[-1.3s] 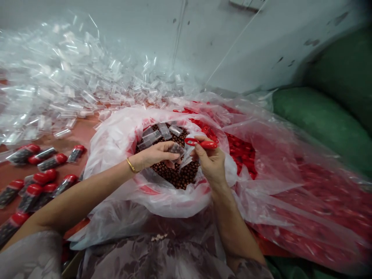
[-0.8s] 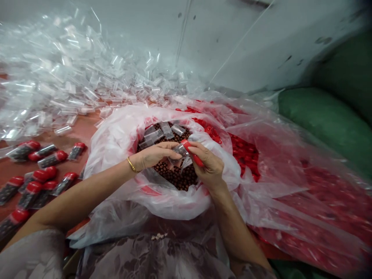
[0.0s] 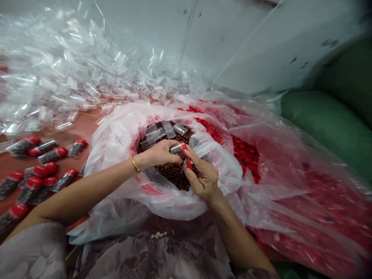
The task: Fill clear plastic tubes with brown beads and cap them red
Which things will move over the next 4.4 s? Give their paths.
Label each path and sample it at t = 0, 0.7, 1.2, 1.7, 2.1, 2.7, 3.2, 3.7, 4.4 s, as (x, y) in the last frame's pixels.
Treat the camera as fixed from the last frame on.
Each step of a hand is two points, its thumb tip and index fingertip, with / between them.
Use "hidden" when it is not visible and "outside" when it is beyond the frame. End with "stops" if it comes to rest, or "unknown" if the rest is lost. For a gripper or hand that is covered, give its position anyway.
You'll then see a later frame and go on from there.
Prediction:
clear plastic tube: (176, 150) (175, 166) (126, 164) (53, 169) hidden hidden hidden hidden hidden
red cap: (184, 149) (181, 166) (132, 157) (59, 167) hidden hidden hidden hidden hidden
clear plastic tube: hidden hidden (169, 150) (169, 150) (164, 148) (176, 143) (182, 152) (182, 148) (178, 151)
red cap: hidden hidden hidden (224, 133) (201, 149) (197, 161) (202, 150) (197, 147) (185, 148)
left hand: (183, 162)/(184, 156) (176, 173)/(173, 169) (138, 159)/(132, 163) (91, 155)/(95, 147) (167, 155)/(161, 150) (181, 149)/(177, 146) (191, 159)/(184, 158) (190, 155)/(184, 155) (184, 157)/(181, 156)
right hand: (187, 164)/(184, 149) (173, 141)/(167, 127) (218, 129)/(213, 128) (224, 135)/(222, 135) (202, 151)/(200, 149) (191, 157)/(189, 157) (196, 155)/(191, 148) (192, 150)/(188, 147) (187, 152)/(180, 139)

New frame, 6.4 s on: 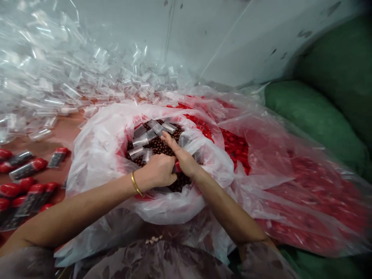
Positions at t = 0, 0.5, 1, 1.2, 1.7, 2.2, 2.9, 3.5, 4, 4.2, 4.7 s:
clear plastic tube: (174, 167) (127, 169) hidden hidden hidden hidden hidden hidden hidden hidden hidden
red cap: (177, 167) (134, 162) hidden hidden hidden hidden hidden hidden hidden hidden hidden
clear plastic tube: hidden (148, 156) (148, 156) (148, 156) (153, 155) (169, 141) (173, 144) (171, 148) (164, 140) (162, 136) (158, 137)
red cap: hidden hidden hidden (227, 120) (202, 139) (200, 139) (193, 142) (189, 147) (177, 145) (168, 158) (162, 163)
left hand: (174, 172)/(173, 169) (152, 165)/(147, 167) unknown
right hand: (173, 138)/(161, 130) (205, 124)/(200, 122) (216, 139)/(216, 140) (221, 131)/(217, 128) (199, 145)/(198, 144) (197, 144)/(194, 143) (190, 146)/(186, 143) (194, 145)/(195, 149) (177, 150)/(174, 149) (169, 161)/(171, 159) (170, 163)/(170, 164)

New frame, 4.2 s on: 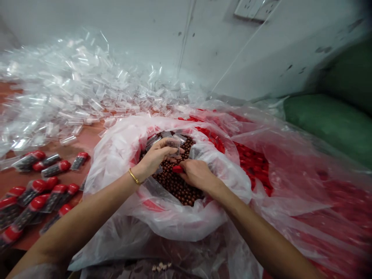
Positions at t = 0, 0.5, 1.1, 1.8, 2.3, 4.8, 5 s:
clear plastic tube: (174, 146) (170, 147) (175, 152) (176, 156) (179, 158) (48, 191) hidden
red cap: (178, 169) (172, 174) (190, 141) (193, 142) (189, 148) (57, 185) hidden
left hand: (177, 150)/(178, 144) (169, 142)/(176, 142) (179, 161)/(181, 153) (182, 165)/(186, 156) (180, 168)/(183, 162) (75, 175)/(81, 167) (125, 163)/(131, 161)
right hand: (179, 172)/(181, 171) (180, 174)/(180, 176) (182, 148)/(184, 151) (182, 147)/(184, 152) (188, 153)/(183, 153) (212, 144)/(211, 145) (218, 143)/(220, 144)

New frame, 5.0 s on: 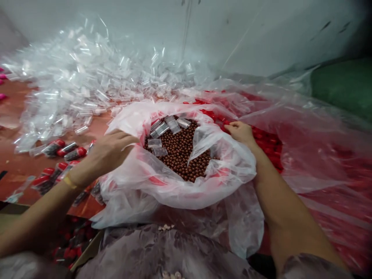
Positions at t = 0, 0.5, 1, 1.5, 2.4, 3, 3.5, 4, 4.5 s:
clear plastic tube: (160, 152) (172, 150) (173, 145) (185, 139) (182, 139) (181, 135) (180, 138) (178, 141) (184, 153)
red cap: hidden (220, 135) (211, 140) (216, 139) (195, 134) (203, 133) (188, 131) (185, 139) (191, 151)
left hand: (131, 145)/(137, 144) (168, 154)/(168, 154) (182, 147)/(178, 148) (193, 148)/(192, 142) (190, 147)/(187, 145) (189, 144)/(185, 141) (188, 143)/(188, 141) (187, 145)/(183, 145) (183, 160)/(179, 157)
right hand: (225, 125)/(227, 126) (221, 135)/(218, 130) (214, 139)/(209, 138) (211, 138)/(208, 135) (182, 142)/(185, 136) (193, 134)/(195, 138) (191, 132)/(184, 129) (185, 145)/(183, 133) (198, 118)/(177, 117)

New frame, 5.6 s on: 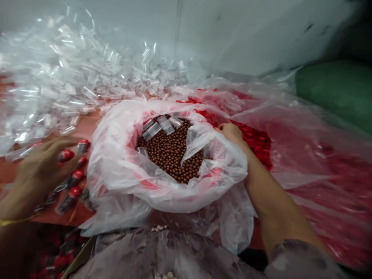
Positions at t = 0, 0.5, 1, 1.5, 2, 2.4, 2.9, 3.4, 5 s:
clear plastic tube: (142, 153) (149, 155) (162, 145) (163, 148) (177, 136) (174, 142) (175, 149) (175, 143) (169, 155)
red cap: hidden (237, 134) (201, 150) (202, 146) (202, 141) (202, 140) (187, 139) (181, 136) (174, 154)
left hand: (82, 152)/(85, 145) (144, 150)/(152, 154) (168, 147)/(155, 150) (170, 149)/(164, 151) (181, 146)/(180, 137) (183, 151)/(179, 144) (181, 158)/(181, 154) (183, 149)/(181, 145) (175, 159)/(171, 159)
right hand: (213, 128)/(214, 132) (236, 111)/(238, 113) (198, 135)/(198, 135) (198, 136)/(197, 136) (204, 136)/(197, 133) (191, 142)/(190, 133) (181, 144)/(177, 142) (185, 136)/(175, 133) (180, 125)/(162, 116)

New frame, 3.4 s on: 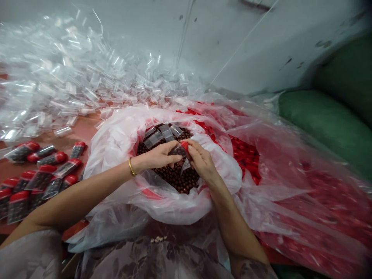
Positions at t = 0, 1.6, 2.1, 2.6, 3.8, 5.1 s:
clear plastic tube: (179, 152) (171, 163) hidden hidden hidden hidden
red cap: (185, 146) (177, 163) hidden hidden hidden hidden
clear plastic tube: hidden hidden hidden hidden (166, 146) (166, 156)
red cap: hidden hidden hidden hidden (183, 138) (200, 129)
left hand: (187, 159)/(184, 154) (177, 168)/(172, 168) unknown
right hand: (189, 147)/(179, 142) (188, 137)/(167, 125) (216, 148)/(217, 147) unknown

